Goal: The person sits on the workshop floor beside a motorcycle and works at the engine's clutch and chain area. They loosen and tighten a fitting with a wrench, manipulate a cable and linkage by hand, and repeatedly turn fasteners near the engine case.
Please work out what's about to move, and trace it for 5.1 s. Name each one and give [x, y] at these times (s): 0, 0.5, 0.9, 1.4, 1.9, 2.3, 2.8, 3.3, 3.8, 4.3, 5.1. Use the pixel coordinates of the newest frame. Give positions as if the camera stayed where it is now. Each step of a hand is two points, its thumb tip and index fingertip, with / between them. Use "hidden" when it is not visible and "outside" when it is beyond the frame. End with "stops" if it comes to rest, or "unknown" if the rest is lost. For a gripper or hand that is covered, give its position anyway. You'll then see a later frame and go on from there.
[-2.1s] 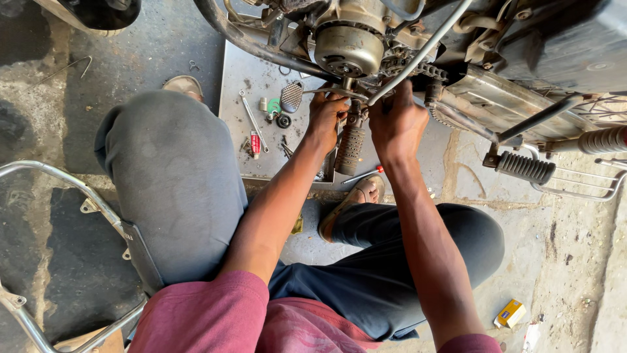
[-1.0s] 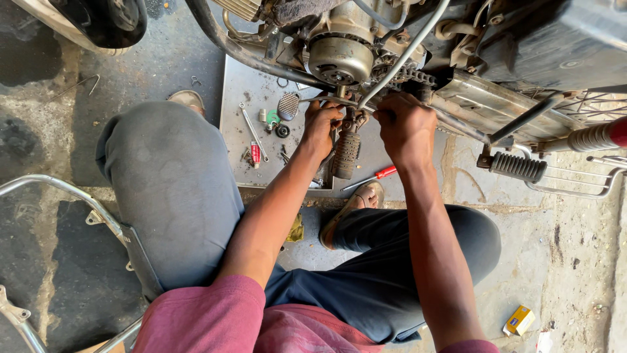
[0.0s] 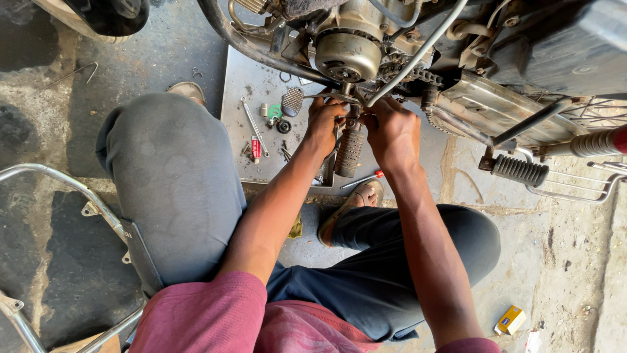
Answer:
open-ended steel wrench: hidden hidden hidden [380, 103] [392, 114] [380, 142] hidden hidden hidden [368, 152] hidden
left hand: [343, 111]/[338, 96] [341, 113]/[336, 98] [341, 112]/[334, 90] [340, 102]/[327, 89] [343, 107]/[334, 89] [342, 103]/[327, 85] [337, 105]/[333, 98] [331, 93]/[331, 96] [331, 91]/[336, 89] [345, 101]/[344, 92] [344, 105]/[342, 95]
right hand: [363, 114]/[366, 104] [393, 88]/[392, 88] [404, 78]/[408, 70] [396, 101]/[397, 95] [425, 88]/[423, 87] [390, 101]/[391, 97] [353, 92]/[358, 98] [354, 94]/[356, 96] [357, 99]/[354, 106] [356, 106]/[350, 98] [367, 98]/[359, 97]

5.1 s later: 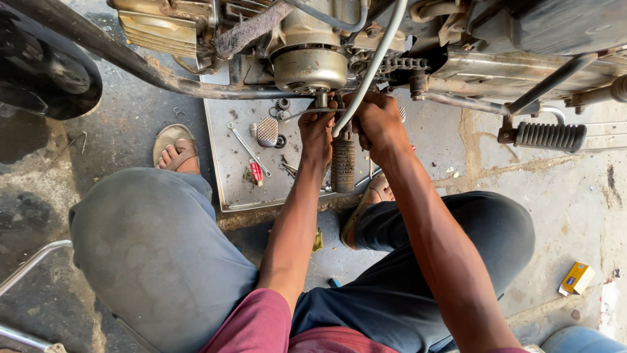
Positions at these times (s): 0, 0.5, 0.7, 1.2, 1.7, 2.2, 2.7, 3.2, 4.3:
left hand: [333, 109]/[329, 98] [334, 107]/[331, 98] [333, 108]/[330, 97] [334, 109]/[332, 97] [332, 105]/[329, 92] [331, 109]/[328, 94] [322, 114]/[326, 105] [308, 105]/[311, 97] [317, 111]/[316, 107]
right hand: [352, 103]/[344, 102] [405, 133]/[407, 116] [398, 129]/[412, 114] [381, 120]/[401, 100] [381, 120]/[398, 101] [369, 124]/[372, 110] [328, 119]/[329, 103] [335, 120]/[335, 107] [337, 116]/[332, 101]

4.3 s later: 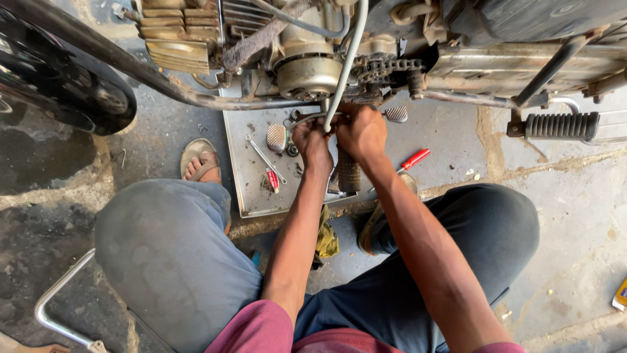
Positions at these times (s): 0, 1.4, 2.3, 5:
left hand: [323, 116]/[322, 113] [330, 110]/[334, 115] [336, 115]/[334, 114] unknown
right hand: [340, 119]/[336, 106] [339, 103]/[340, 96] [319, 111]/[347, 102] unknown

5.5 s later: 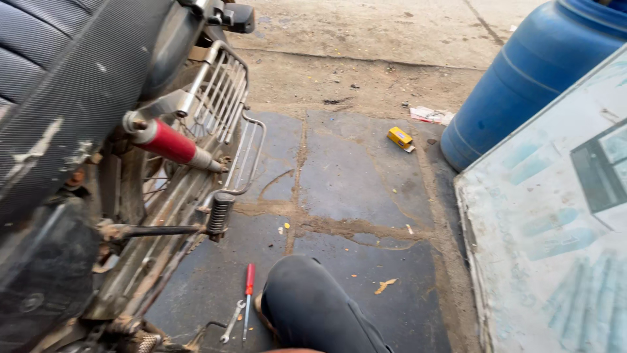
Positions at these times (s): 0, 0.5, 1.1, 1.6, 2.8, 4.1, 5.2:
open-ended steel wrench: [232, 322] [232, 322] [232, 322] [232, 322] hidden hidden outside
right hand: outside [257, 339]/[245, 324] [266, 320]/[259, 294] [236, 308]/[221, 298] [249, 328]/[243, 329] outside outside

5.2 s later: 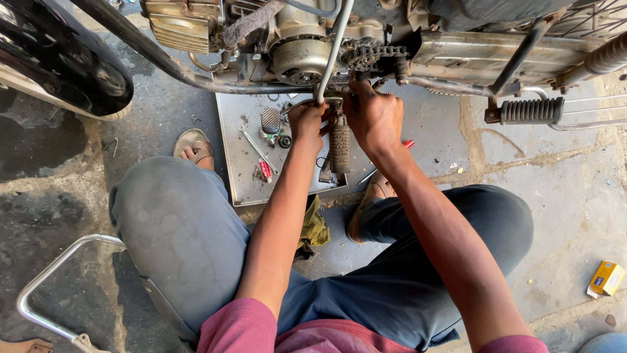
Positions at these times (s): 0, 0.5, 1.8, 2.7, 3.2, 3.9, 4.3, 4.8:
open-ended steel wrench: [345, 96] [339, 79] [336, 96] [336, 84] [352, 88] [346, 118] [352, 90] [341, 100]
right hand: [346, 93]/[350, 85] [349, 58]/[358, 51] [344, 92]/[352, 92] [349, 60]/[355, 52] [357, 93]/[357, 86] [364, 115]/[357, 105] [363, 94]/[371, 84] [348, 104]/[355, 98]

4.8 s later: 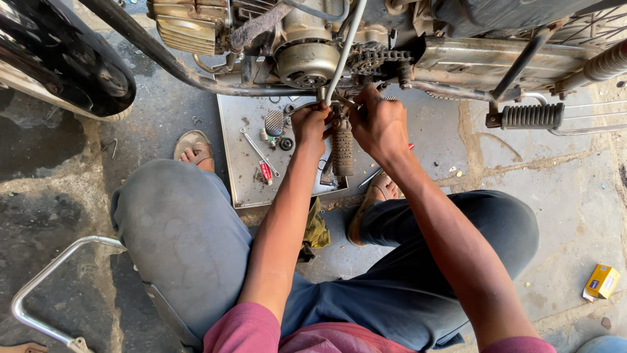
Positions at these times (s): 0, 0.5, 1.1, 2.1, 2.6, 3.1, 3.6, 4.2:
open-ended steel wrench: [347, 103] [342, 105] [345, 82] [341, 104] [342, 88] [350, 96] [345, 104] [338, 104]
right hand: [355, 107]/[361, 101] [348, 110]/[353, 103] [357, 66]/[361, 58] [347, 107]/[354, 104] [349, 79]/[355, 72] [359, 102]/[360, 93] [351, 106]/[347, 100] [346, 109]/[340, 102]

